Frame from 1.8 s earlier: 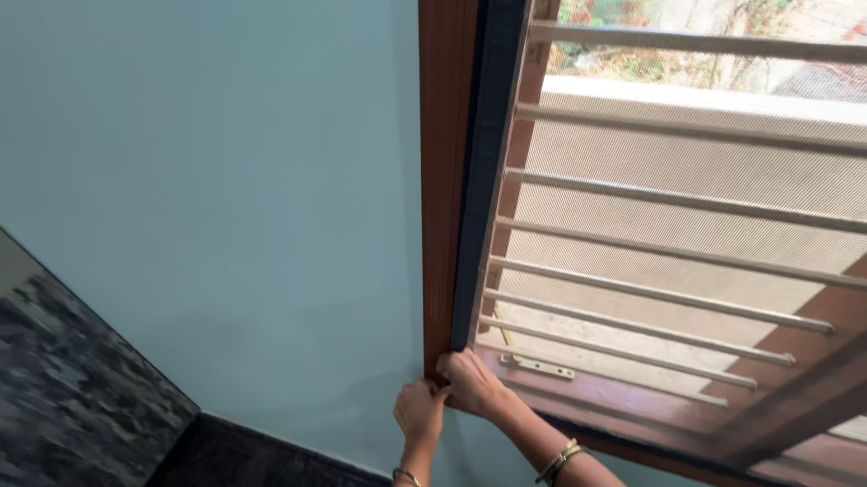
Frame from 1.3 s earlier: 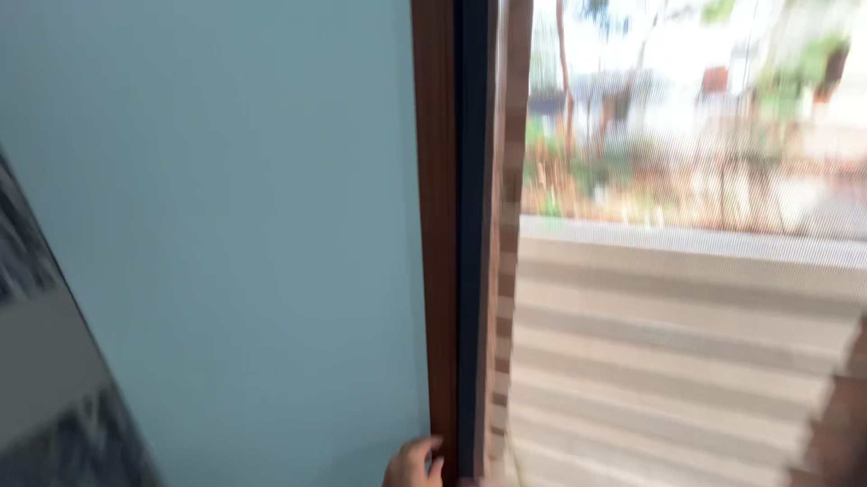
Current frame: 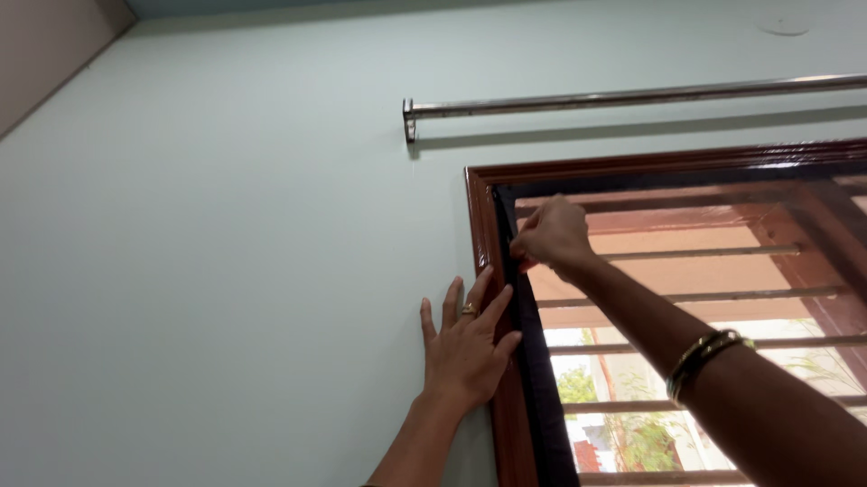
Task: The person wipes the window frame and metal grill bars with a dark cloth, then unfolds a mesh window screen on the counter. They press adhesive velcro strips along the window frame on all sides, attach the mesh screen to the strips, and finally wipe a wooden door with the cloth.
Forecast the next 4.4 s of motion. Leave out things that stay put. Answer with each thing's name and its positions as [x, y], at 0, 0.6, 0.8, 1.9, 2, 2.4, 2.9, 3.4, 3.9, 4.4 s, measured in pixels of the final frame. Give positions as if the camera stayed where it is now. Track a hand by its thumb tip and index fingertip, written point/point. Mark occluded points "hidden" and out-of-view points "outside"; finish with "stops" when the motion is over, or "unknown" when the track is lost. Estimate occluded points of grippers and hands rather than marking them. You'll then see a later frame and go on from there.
mesh window screen with dark border: [698, 318] [728, 350] [723, 348] [711, 374] [708, 365] [728, 411] outside outside outside outside
left hand: [516, 337]/[505, 289] [531, 349]/[526, 329] [529, 350]/[530, 360] [572, 448]/[566, 481] [568, 448]/[553, 466] [554, 453]/[537, 470] outside outside outside outside
right hand: [515, 243]/[519, 242] [528, 300]/[503, 260] [523, 303]/[500, 269] [508, 305]/[499, 264] [507, 302]/[501, 261] [518, 419]/[535, 402] [498, 411]/[520, 403] outside outside outside

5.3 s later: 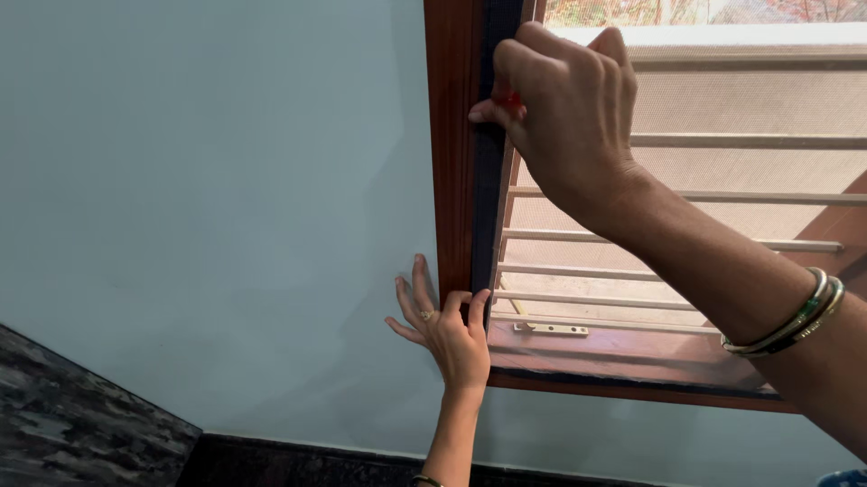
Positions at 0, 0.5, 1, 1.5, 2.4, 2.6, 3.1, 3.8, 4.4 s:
mesh window screen with dark border: [684, 183] [680, 211] [675, 230] [661, 233] [662, 249] [669, 253] [700, 258] [706, 265] [678, 260]
left hand: [488, 280]/[482, 298] [482, 282]/[478, 292] [508, 334]/[494, 321] [496, 305]/[487, 331] [511, 337]/[499, 333] [509, 331]/[492, 341] [514, 330]/[515, 338] [513, 342]/[515, 340] [497, 395]/[496, 396]
right hand: [473, 112]/[514, 107] [466, 262]/[502, 252] [470, 263]/[504, 254] [477, 259]/[509, 258] [478, 305]/[507, 304] [480, 307]/[510, 305] [480, 303]/[503, 303] [481, 304]/[506, 304] [474, 319]/[500, 322]

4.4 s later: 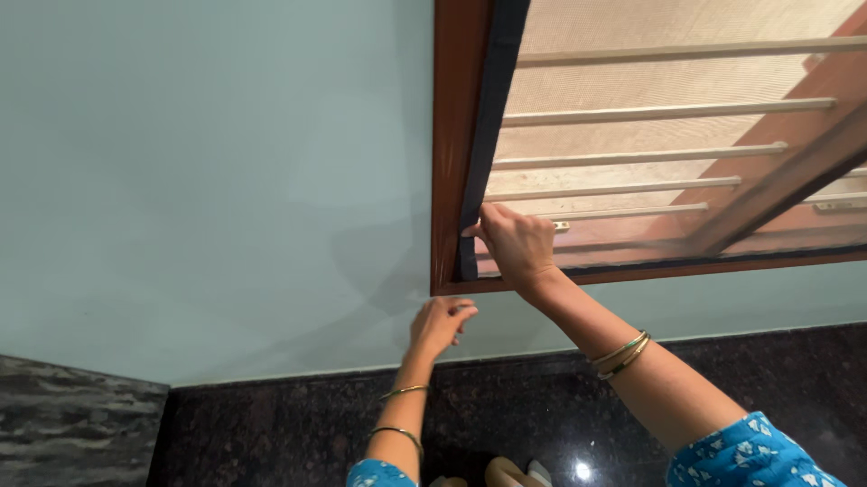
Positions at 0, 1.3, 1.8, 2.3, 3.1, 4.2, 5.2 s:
mesh window screen with dark border: [664, 135] [635, 154] [637, 151] [647, 152] [666, 117] hidden hidden
left hand: [489, 299]/[487, 299] [478, 263]/[475, 274] [473, 270]/[456, 276] [450, 315]/[445, 300] [498, 356]/[487, 365] outside unknown
right hand: [458, 226]/[486, 225] [459, 253]/[478, 253] [466, 271]/[477, 265] [469, 315]/[454, 281] [663, 342]/[665, 313] outside unknown

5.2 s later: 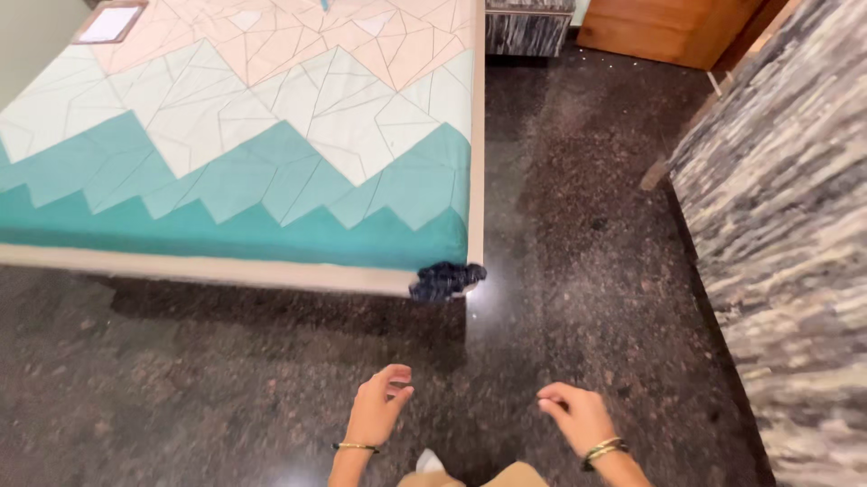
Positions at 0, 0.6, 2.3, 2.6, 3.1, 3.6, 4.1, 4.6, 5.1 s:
dark plaid cloth: [446, 280] [437, 321] outside outside outside outside outside outside outside
left hand: [408, 390]/[405, 371] [434, 391]/[421, 373] outside outside outside outside outside outside outside
right hand: [545, 405]/[545, 398] [468, 320]/[462, 319] outside/[656, 1] outside outside outside outside outside outside

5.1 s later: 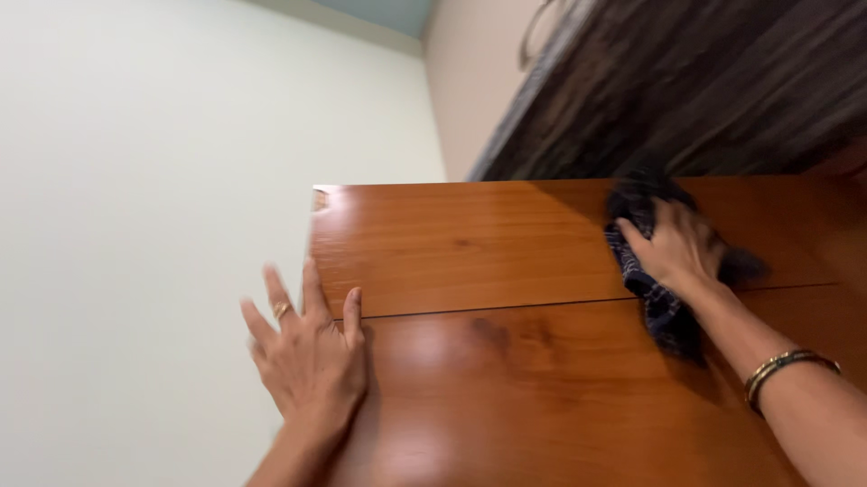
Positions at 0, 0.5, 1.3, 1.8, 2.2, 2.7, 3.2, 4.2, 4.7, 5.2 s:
dark plaid cloth: [664, 264] [842, 226] [611, 212] [437, 223] [249, 250] [236, 318] outside outside outside outside
left hand: [350, 285]/[307, 260] [636, 282]/[586, 230] [621, 290]/[563, 226] [379, 368]/[286, 278] [363, 368]/[248, 295] [188, 358]/[159, 308] [322, 397]/[330, 422] outside outside [513, 407]/[544, 441]
right hand: [613, 220]/[661, 192] [767, 196]/[826, 165] [557, 178]/[565, 160] [366, 194]/[398, 171] [216, 169]/[210, 172] [274, 217]/[248, 243] [472, 442]/[397, 435] outside outside [578, 421]/[598, 378]

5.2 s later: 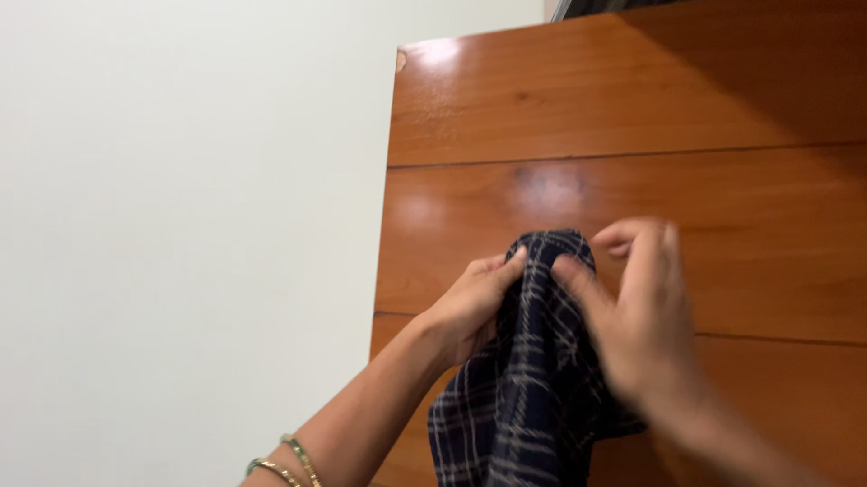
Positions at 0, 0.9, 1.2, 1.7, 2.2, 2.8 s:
dark plaid cloth: [531, 372] [449, 183] [561, 99] [542, 102] [491, 141] [825, 123]
left hand: [526, 247]/[552, 275] [393, 117]/[366, 111] [386, 130]/[373, 118] [389, 136]/[379, 124] [423, 135]/[398, 110] [484, 136]/[454, 94]
right hand: [548, 259]/[599, 232] [400, 158]/[392, 119] [518, 41]/outside [487, 62]/[504, 19] [432, 120]/[437, 76] [762, 61]/[852, 29]

